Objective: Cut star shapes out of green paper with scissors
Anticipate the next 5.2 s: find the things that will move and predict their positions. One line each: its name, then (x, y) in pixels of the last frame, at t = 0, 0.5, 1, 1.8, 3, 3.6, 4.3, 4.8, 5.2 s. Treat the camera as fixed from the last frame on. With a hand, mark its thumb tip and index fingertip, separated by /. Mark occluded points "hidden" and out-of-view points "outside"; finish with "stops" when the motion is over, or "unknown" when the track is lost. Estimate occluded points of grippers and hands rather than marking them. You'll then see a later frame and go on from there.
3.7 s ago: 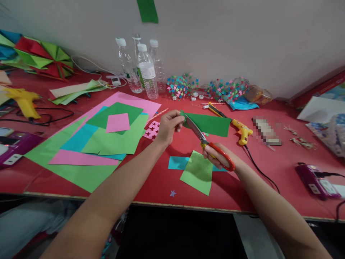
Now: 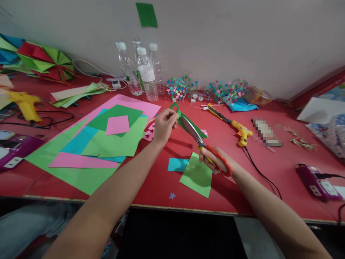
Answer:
dark green paper strip: (189, 125) (187, 128) (187, 128) (183, 121) (185, 126) (181, 121) (184, 122) (190, 125) (193, 124)
left hand: (177, 115)/(176, 119) (180, 119)/(178, 123) (179, 119)/(178, 124) (181, 117)/(179, 123) (181, 119)/(179, 125) (181, 116)/(181, 121) (183, 117)/(183, 121) (186, 120)/(186, 126) (188, 120)/(187, 127)

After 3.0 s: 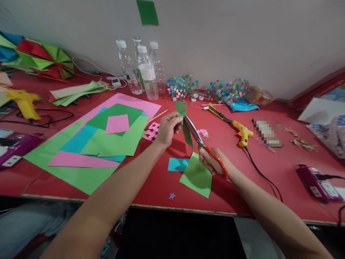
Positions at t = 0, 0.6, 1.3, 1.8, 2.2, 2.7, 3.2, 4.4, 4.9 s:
dark green paper strip: (185, 126) (182, 121) (185, 121) (191, 125) (194, 124) (186, 122) (181, 120) stops
left hand: (182, 119)/(180, 125) (182, 116)/(182, 121) (184, 117)/(184, 121) (187, 120)/(187, 126) (189, 120)/(188, 127) (184, 118)/(185, 123) (180, 116)/(180, 119) stops

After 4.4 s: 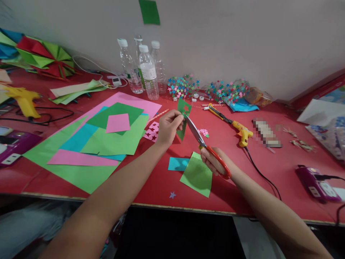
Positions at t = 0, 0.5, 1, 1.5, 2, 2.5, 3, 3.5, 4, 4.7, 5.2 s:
red-handled scissors: (204, 146) (205, 146) (205, 146) (206, 146) (203, 146) (203, 146) (204, 146) (217, 136) (215, 136) (233, 128) (224, 130)
dark green paper strip: (183, 120) (183, 120) (187, 128) (187, 125) (192, 125) (192, 125) (190, 125) (197, 130) (200, 140) (220, 127) (209, 132)
left hand: (183, 117)/(182, 121) (183, 117)/(182, 121) (183, 117)/(183, 120) (185, 118)/(183, 122) (185, 119)/(185, 123) (186, 119)/(185, 124) (185, 119)/(185, 123) (189, 121)/(187, 124) (194, 127)/(192, 128) (205, 135)/(202, 137) (211, 133)/(209, 129)
right hand: (199, 147)/(205, 162) (199, 147)/(205, 161) (202, 148)/(203, 162) (203, 148)/(204, 162) (199, 147)/(202, 163) (198, 147)/(202, 162) (198, 147)/(203, 161) (205, 141)/(210, 147) (207, 141)/(211, 146) (225, 131)/(227, 135) (215, 135)/(217, 141)

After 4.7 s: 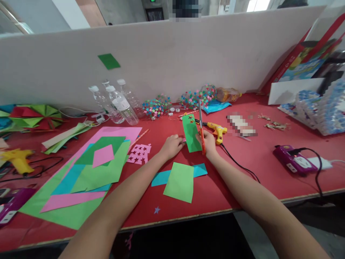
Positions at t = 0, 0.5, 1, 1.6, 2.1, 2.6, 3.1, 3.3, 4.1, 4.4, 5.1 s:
red-handled scissors: (202, 130) (191, 136) (193, 136) (206, 131) (205, 134) (192, 138) (181, 146) (179, 153) (176, 155) (183, 148) (179, 153)
dark green paper strip: (191, 133) (180, 141) (178, 150) (183, 136) (182, 137) (169, 149) (141, 134) (133, 138) (146, 140) (154, 135) (154, 150)
left hand: (184, 143)/(182, 146) (181, 142)/(181, 138) (180, 149)/(182, 145) (174, 156)/(188, 149) (180, 164)/(189, 152) unknown
right hand: (196, 135)/(200, 138) (184, 142)/(190, 146) (185, 144)/(189, 149) (193, 134)/(192, 143) (193, 135)/(191, 144) (180, 145)/(185, 156) (172, 156)/(184, 158) (171, 162)/(185, 164) (166, 162)/(180, 166) (175, 153)/(186, 159) (170, 159)/(185, 163)

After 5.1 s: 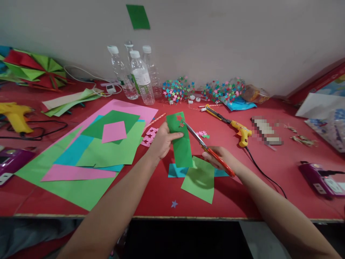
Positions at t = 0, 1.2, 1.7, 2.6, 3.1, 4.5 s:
dark green paper strip: (180, 140) (176, 130) stops
left hand: (185, 133)/(181, 123) (185, 129)/(183, 131) stops

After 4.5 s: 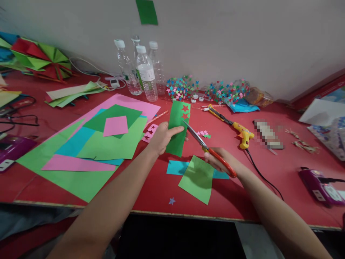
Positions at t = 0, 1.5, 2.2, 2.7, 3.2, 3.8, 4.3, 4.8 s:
red-handled scissors: (208, 150) (206, 150) (207, 150) (210, 155) stops
dark green paper strip: (178, 128) (178, 130) (184, 132) (187, 133) stops
left hand: (186, 128)/(184, 128) (186, 126)/(184, 129) (188, 126)/(189, 129) (191, 128)/(188, 143) stops
right hand: (201, 154)/(209, 163) (199, 153)/(209, 162) (202, 160)/(207, 167) (200, 165)/(204, 167) (200, 165)/(208, 171) (202, 167)/(206, 167) (201, 165)/(203, 166) (201, 160)/(207, 167)

